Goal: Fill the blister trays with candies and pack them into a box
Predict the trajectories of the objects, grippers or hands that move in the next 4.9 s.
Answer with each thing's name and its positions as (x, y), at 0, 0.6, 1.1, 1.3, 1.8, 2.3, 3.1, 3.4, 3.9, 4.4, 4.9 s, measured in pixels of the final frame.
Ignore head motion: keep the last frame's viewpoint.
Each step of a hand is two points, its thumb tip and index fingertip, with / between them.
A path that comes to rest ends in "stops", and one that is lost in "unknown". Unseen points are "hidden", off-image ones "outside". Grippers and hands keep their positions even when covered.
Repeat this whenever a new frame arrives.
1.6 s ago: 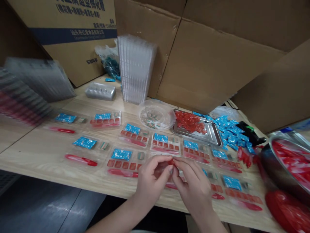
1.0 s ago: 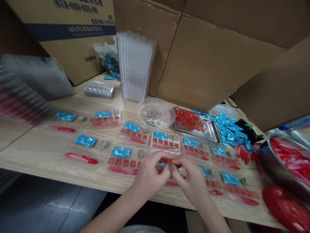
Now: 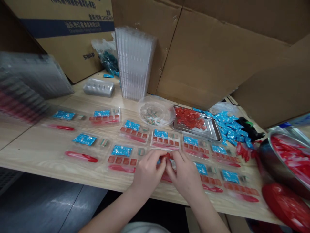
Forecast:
red square candy: (168, 156) (163, 158) (171, 168) (171, 172) (189, 166) hidden hidden hidden hidden hidden hidden
red square candy: hidden hidden hidden hidden hidden hidden (177, 175) (181, 178) (175, 162) hidden hidden
red square candy: hidden hidden hidden hidden hidden hidden hidden hidden hidden (182, 132) (178, 171)
left hand: (162, 159)/(167, 155) (165, 157)/(163, 156) (169, 168)/(170, 169) (172, 172)/(170, 175) (163, 179)/(168, 179) (162, 180)/(166, 181) (173, 171)/(175, 168) (177, 178)/(175, 180) (162, 179)/(168, 176) (164, 170)/(171, 167) (179, 173)/(176, 177)
right hand: (169, 160)/(168, 161) (169, 171)/(167, 176) (174, 171)/(170, 165) (174, 179)/(170, 169) (191, 169)/(188, 162) (182, 167)/(179, 163) (180, 172)/(181, 176) (184, 179)/(179, 172) (178, 161)/(175, 157) (183, 131)/(183, 135) (182, 170)/(178, 168)

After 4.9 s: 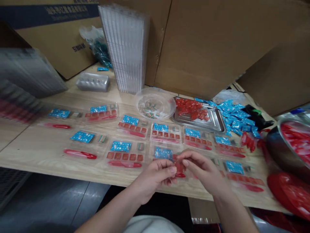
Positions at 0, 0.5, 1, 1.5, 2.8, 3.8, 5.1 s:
red square candy: (178, 166) (168, 156) hidden hidden hidden hidden hidden
clump of red candies: hidden hidden (193, 113) (188, 131) (179, 158) (182, 162) (181, 166)
left hand: (179, 168)/(176, 171) (163, 173)/(167, 172) (160, 171)/(169, 169) (175, 150)/(173, 135) (178, 158)/(174, 158) (183, 163)/(176, 160) (179, 164)/(180, 169)
right hand: (182, 164)/(178, 162) (168, 157)/(164, 156) (194, 117)/(193, 114) (190, 130)/(188, 123) (182, 162)/(177, 151) (184, 164)/(184, 160) (187, 162)/(183, 169)

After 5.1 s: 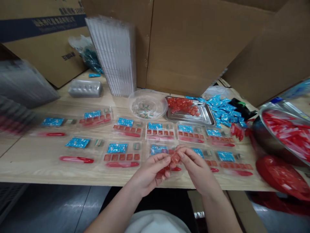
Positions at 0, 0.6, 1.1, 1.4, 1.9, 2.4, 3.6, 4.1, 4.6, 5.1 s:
clear five-pocket candy strip: hidden (159, 151) (159, 151) (159, 151) (159, 151) (156, 149) (156, 146) (156, 144) hidden hidden
clump of red candies: (174, 159) (169, 161) (160, 157) (167, 153) (164, 159) (168, 150) (155, 143) (159, 141) (155, 147) (155, 144)
left hand: (172, 157)/(174, 161) (166, 158)/(167, 162) (158, 168)/(156, 161) (154, 161)/(149, 159) (159, 161)/(162, 162) (138, 150)/(142, 149) (145, 155)/(149, 155) (145, 152)/(149, 150) (153, 149)/(155, 150) (149, 156)/(153, 154)
right hand: (179, 154)/(176, 161) (174, 163)/(168, 153) (159, 151)/(155, 147) (164, 156)/(160, 147) (164, 163)/(160, 151) (163, 152)/(159, 146) (154, 144)/(151, 141) (155, 141)/(153, 137) (157, 154)/(153, 146) (154, 141)/(151, 143)

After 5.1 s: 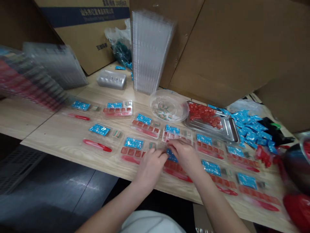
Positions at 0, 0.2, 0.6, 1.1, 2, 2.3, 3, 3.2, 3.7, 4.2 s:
clear five-pocket candy strip: hidden hidden (181, 149) (181, 149) (181, 149) (181, 149) (181, 149) (181, 149) (181, 149) (175, 152)
clump of red candies: hidden hidden (179, 183) (188, 165) (176, 162) (175, 162) (174, 168) (178, 171) hidden hidden
left hand: (164, 159)/(168, 158) (164, 157)/(168, 157) (182, 170)/(190, 173) (186, 162)/(188, 155) (179, 168)/(183, 151) (173, 167)/(182, 153) (173, 169)/(184, 161) (171, 170)/(182, 163) (176, 162)/(173, 160) (159, 139)/(159, 142)
right hand: (171, 145)/(168, 146) (171, 145)/(167, 144) (201, 175)/(196, 171) outside unknown

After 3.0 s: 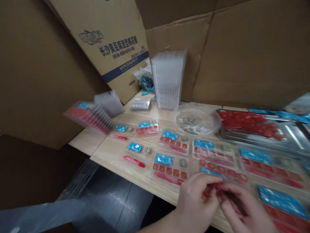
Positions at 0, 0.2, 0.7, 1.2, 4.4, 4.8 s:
clear five-pocket candy strip: (223, 171) (223, 171) (223, 171) (209, 171) (135, 155) (135, 155)
clump of red candies: (213, 192) (218, 196) hidden hidden hidden hidden
left hand: (212, 193)/(223, 183) (209, 193)/(222, 185) (215, 185)/(210, 181) (189, 156)/(190, 160) (203, 127)/(202, 125) (207, 129)/(207, 128)
right hand: (221, 195)/(219, 189) (222, 194)/(216, 190) (254, 209)/(249, 203) outside/(303, 212) (200, 204)/(191, 200) (249, 186)/(228, 180)

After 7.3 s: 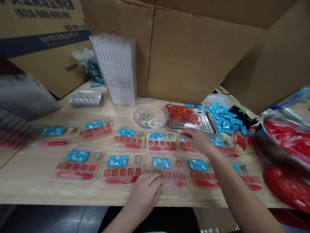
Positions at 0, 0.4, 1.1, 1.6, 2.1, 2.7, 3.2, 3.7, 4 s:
red square candy: hidden (180, 121) (174, 171) (181, 193) (174, 161) (170, 163) stops
left hand: (161, 186)/(167, 182) (160, 185)/(167, 181) (171, 176)/(170, 171) (179, 200)/(171, 192) (167, 179)/(168, 176) (163, 180)/(165, 181) stops
right hand: (180, 136)/(177, 138) (176, 124)/(174, 125) (175, 176)/(172, 166) (180, 199)/(184, 191) (174, 167)/(170, 163) (171, 164)/(166, 160) (177, 132)/(176, 129) (189, 122)/(187, 119) (174, 115)/(173, 114)

